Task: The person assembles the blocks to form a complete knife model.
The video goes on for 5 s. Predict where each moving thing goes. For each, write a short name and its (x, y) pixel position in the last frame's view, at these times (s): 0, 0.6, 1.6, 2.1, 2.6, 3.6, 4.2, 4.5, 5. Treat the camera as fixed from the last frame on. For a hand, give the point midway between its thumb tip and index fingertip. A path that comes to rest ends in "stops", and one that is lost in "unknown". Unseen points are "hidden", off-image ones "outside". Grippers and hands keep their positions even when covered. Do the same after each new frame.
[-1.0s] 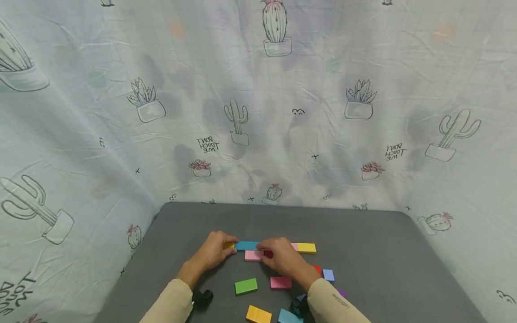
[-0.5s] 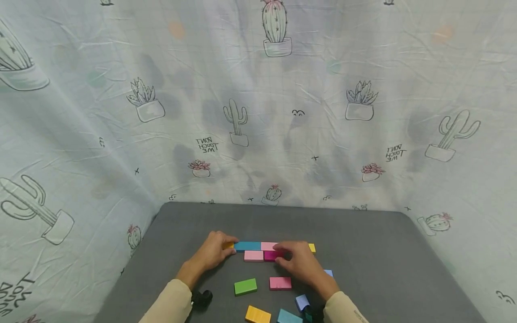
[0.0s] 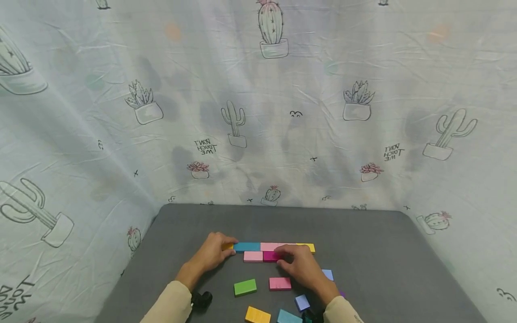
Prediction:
bright pink block: (279, 284) (279, 284) (279, 284) (281, 285) (277, 276) (275, 269) stops
right hand: (272, 261) (275, 261) (279, 282) (283, 287) (281, 277) (277, 270) stops

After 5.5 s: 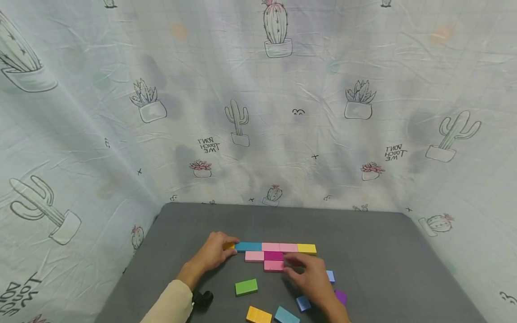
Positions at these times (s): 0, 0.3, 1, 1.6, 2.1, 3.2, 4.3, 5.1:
green block: (246, 287) (246, 287) (246, 287) (247, 288) (246, 284) (253, 266) stops
right hand: (281, 267) (285, 271) (258, 283) (248, 288) (248, 284) (254, 266) (262, 267) (314, 319)

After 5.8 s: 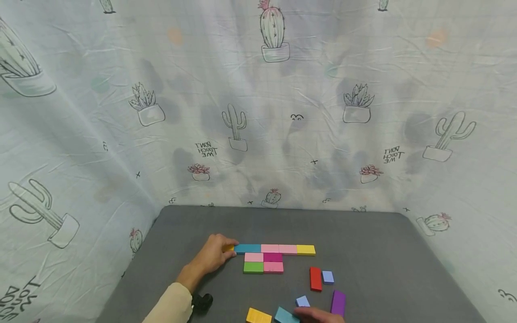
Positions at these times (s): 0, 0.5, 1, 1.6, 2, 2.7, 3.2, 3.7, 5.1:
teal blue block: (286, 317) (286, 317) (282, 299) (277, 277) (260, 275) (254, 278) stops

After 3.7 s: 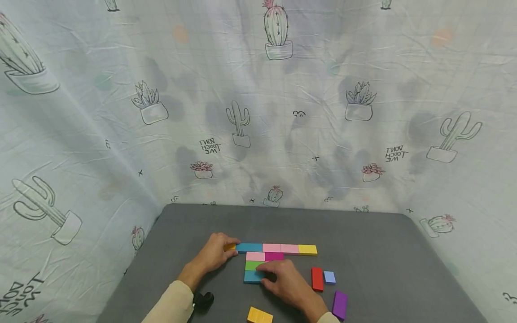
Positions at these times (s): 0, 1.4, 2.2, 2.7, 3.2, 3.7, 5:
golden yellow block: (260, 316) (260, 316) (260, 316) (260, 316) (260, 316) (260, 315) (315, 292)
left hand: (236, 251) (238, 249) (252, 271) (253, 275) stops
right hand: (254, 280) (263, 275) (291, 304) (275, 322) (267, 320) (265, 320) (320, 297)

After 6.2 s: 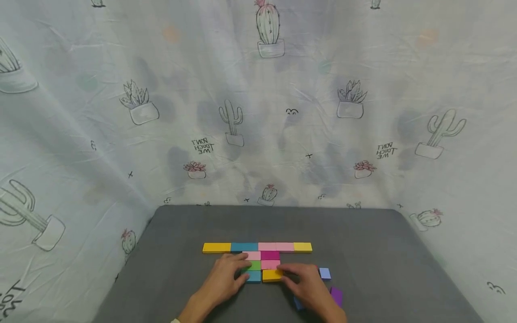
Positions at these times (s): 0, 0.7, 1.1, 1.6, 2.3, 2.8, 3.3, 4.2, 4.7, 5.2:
purple block: (337, 297) (337, 297) (337, 297) (337, 300) (336, 304) (334, 311) (335, 312) (336, 284) (316, 262) (299, 254)
right hand: (276, 277) (273, 277) (273, 277) (296, 275) (336, 301) (339, 309) (337, 312) (342, 287) (322, 262) (304, 255)

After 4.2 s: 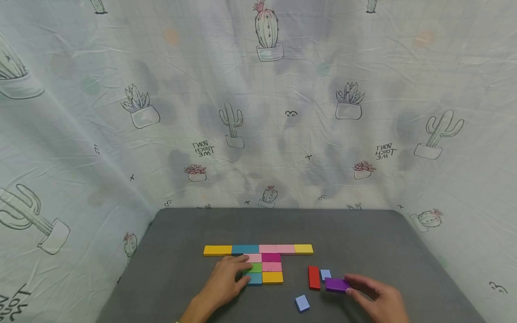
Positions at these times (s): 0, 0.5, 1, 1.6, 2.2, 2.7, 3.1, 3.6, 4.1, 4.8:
purple block: (338, 284) (317, 262) (300, 255) (290, 258) stops
right hand: (343, 287) (323, 263) (305, 256) (294, 257) (292, 258) (291, 258) (291, 258) (296, 256) (306, 268) (317, 285)

